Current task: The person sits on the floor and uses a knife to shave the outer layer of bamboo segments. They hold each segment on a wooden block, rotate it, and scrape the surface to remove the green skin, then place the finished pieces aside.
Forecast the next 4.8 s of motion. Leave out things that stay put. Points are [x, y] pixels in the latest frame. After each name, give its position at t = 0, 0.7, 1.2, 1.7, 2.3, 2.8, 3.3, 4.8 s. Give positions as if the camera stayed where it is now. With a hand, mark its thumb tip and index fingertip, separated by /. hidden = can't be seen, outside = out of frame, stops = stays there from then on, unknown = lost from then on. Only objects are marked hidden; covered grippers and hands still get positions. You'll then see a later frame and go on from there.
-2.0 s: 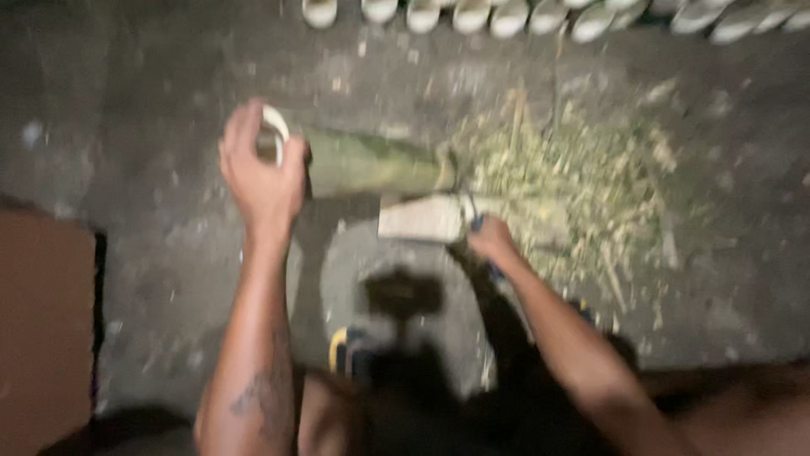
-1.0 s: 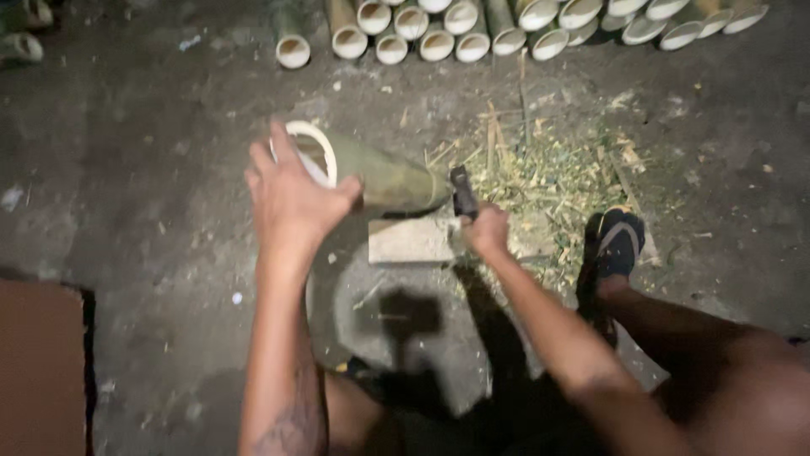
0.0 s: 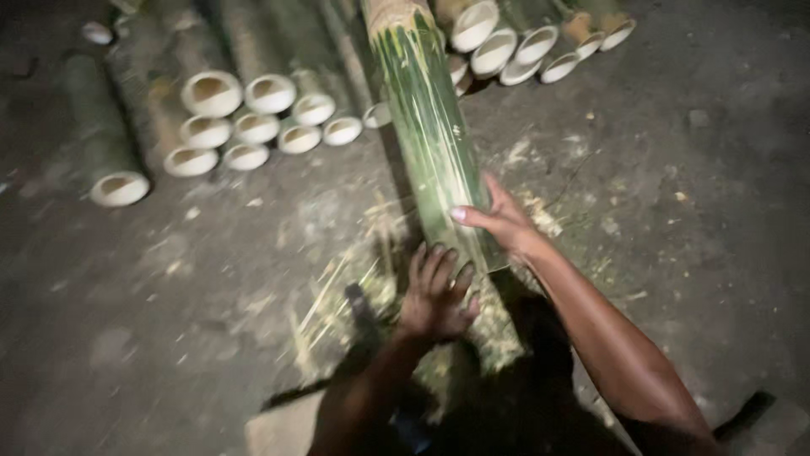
green bamboo segment: [428, 127] outside outside stops
left hand: [472, 293]/[470, 266] [525, 106]/[522, 75] [513, 101]/[507, 62] [338, 224]/[341, 226] outside outside outside outside
right hand: [454, 214]/[469, 166] [513, 7]/outside outside [338, 214]/[328, 202] outside outside outside outside

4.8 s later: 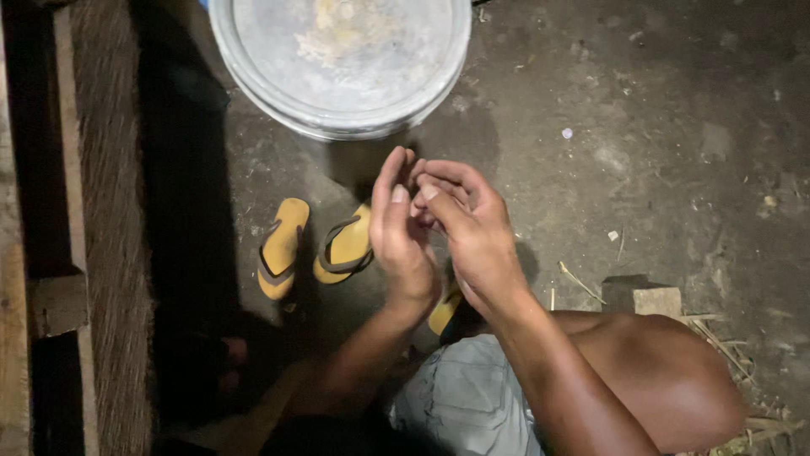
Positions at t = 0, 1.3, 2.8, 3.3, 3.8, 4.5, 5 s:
left hand: [397, 192]/[402, 151] outside outside outside outside outside outside
right hand: [429, 190]/[424, 168] outside outside outside outside outside outside

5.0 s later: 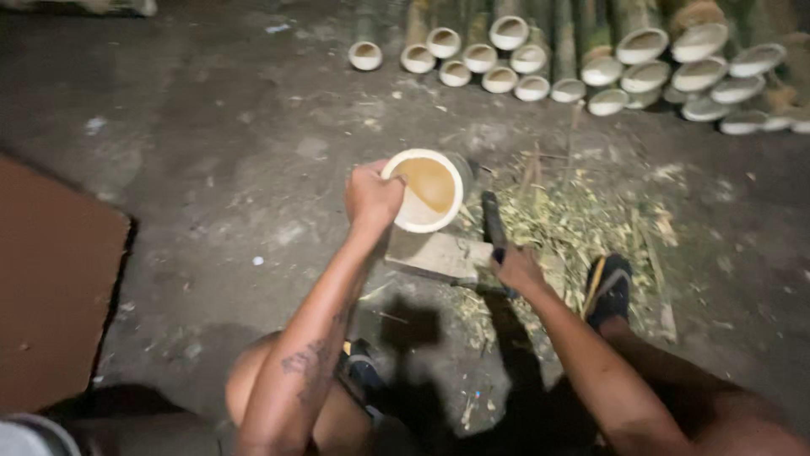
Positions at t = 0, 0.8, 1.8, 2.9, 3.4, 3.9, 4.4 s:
long knife with blue handle: [495, 237] [534, 205] [489, 186] [477, 193] stops
thick bamboo segment with brown patches: [430, 186] [416, 243] [524, 313] [506, 319] [500, 311] [495, 309] [488, 300]
left hand: [398, 180]/[398, 166] [441, 169]/[442, 153] [425, 226]/[442, 205] [424, 223]/[442, 203] [424, 219]/[438, 197] [424, 217]/[438, 198] [418, 216]/[433, 196]
right hand: [485, 262]/[509, 247] [505, 285]/[517, 276] [499, 293]/[513, 279] [494, 287]/[505, 274] stops

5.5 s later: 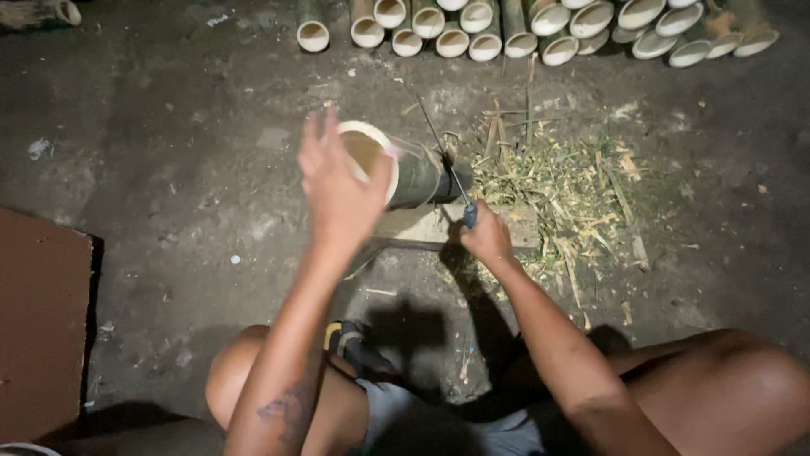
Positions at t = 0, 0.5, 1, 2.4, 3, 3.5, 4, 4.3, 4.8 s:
long knife with blue handle: [447, 162] [487, 215] [474, 210] [466, 178] [448, 154] [436, 171] [429, 176] [439, 184] [441, 187]
thick bamboo segment with brown patches: [399, 172] [402, 172] [402, 172] [428, 207] [428, 211] [425, 206] [426, 194] [422, 196] [406, 181]
left hand: [394, 161]/[327, 116] [394, 173]/[323, 110] [390, 161]/[320, 109] [437, 234]/[392, 165] [438, 233]/[394, 162] [430, 222]/[387, 159] [421, 214]/[375, 152] [409, 212]/[361, 151] [386, 186]/[331, 131]
right hand: [468, 230]/[473, 214] [475, 235]/[488, 232] [482, 240]/[494, 222] [467, 251]/[477, 238] [473, 248]/[478, 232] [465, 254]/[471, 234] [462, 265]/[468, 253] [459, 262]/[465, 244] [468, 239]/[475, 227]

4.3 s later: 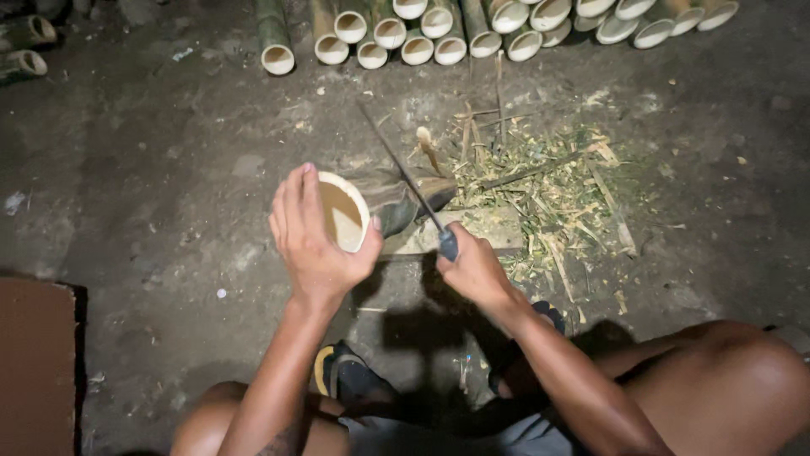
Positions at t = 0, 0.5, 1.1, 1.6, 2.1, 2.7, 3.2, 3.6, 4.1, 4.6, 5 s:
long knife with blue handle: [409, 181] [418, 181] [470, 213] [517, 196] [427, 252] [468, 243] [458, 232] [424, 210] [426, 177] [427, 180] [413, 178]
thick bamboo segment with brown patches: [382, 203] [366, 188] [363, 188] [378, 175] [357, 159] [365, 162] [382, 203] [391, 223] [389, 219] stops
long tan bamboo strip: hidden hidden [449, 212] [449, 212] [449, 212] [536, 220] [552, 227] stops
left hand: [373, 220]/[309, 166] [345, 196]/[276, 149] [346, 195]/[283, 152] [366, 158]/[292, 108] [331, 132]/[242, 106] [349, 145]/[269, 95] [375, 213]/[324, 156] [384, 251]/[327, 194] [386, 246]/[329, 191] [393, 230]/[329, 177] [388, 222]/[321, 174]
right hand: [441, 259]/[445, 240] [452, 230]/[458, 217] [476, 240]/[491, 232] [496, 210]/[494, 211] [451, 309]/[453, 301] [465, 289]/[478, 283] [471, 281]/[477, 260] [430, 259]/[438, 243] [440, 254]/[448, 245] [438, 254]/[445, 248] [430, 256]/[437, 247]

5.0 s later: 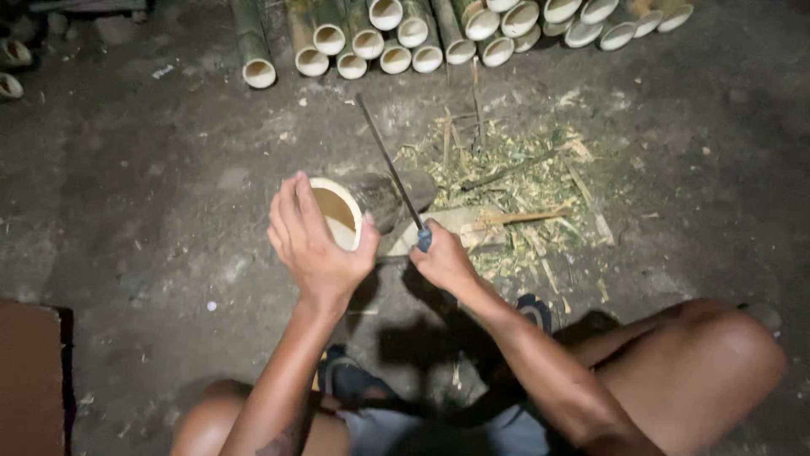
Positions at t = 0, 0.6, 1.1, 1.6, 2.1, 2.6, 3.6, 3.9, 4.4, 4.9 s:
long knife with blue handle: [394, 175] [370, 175] [392, 172] [434, 212] [429, 211] [361, 204] [423, 202] [360, 203] [376, 208] [404, 216]
thick bamboo segment with brown patches: [370, 205] [369, 197] [362, 195] [368, 193] [386, 210] [389, 220] [387, 218] [386, 213] [382, 213] [389, 212]
left hand: [368, 214]/[301, 169] [366, 207]/[293, 168] [351, 203]/[278, 174] [363, 206]/[298, 158] [381, 232]/[318, 177] [388, 264]/[335, 208] [389, 255]/[328, 203] [383, 252]/[322, 200] [385, 242]/[319, 193] [380, 242]/[316, 194]
right hand: [413, 249]/[419, 240] [412, 261]/[419, 253] [410, 253]/[416, 243] [445, 261]/[457, 252] [447, 266]/[455, 257] [429, 264]/[435, 253] [428, 253]/[433, 245] [432, 275]/[434, 267] [432, 270]/[434, 261] [425, 257]/[430, 246]

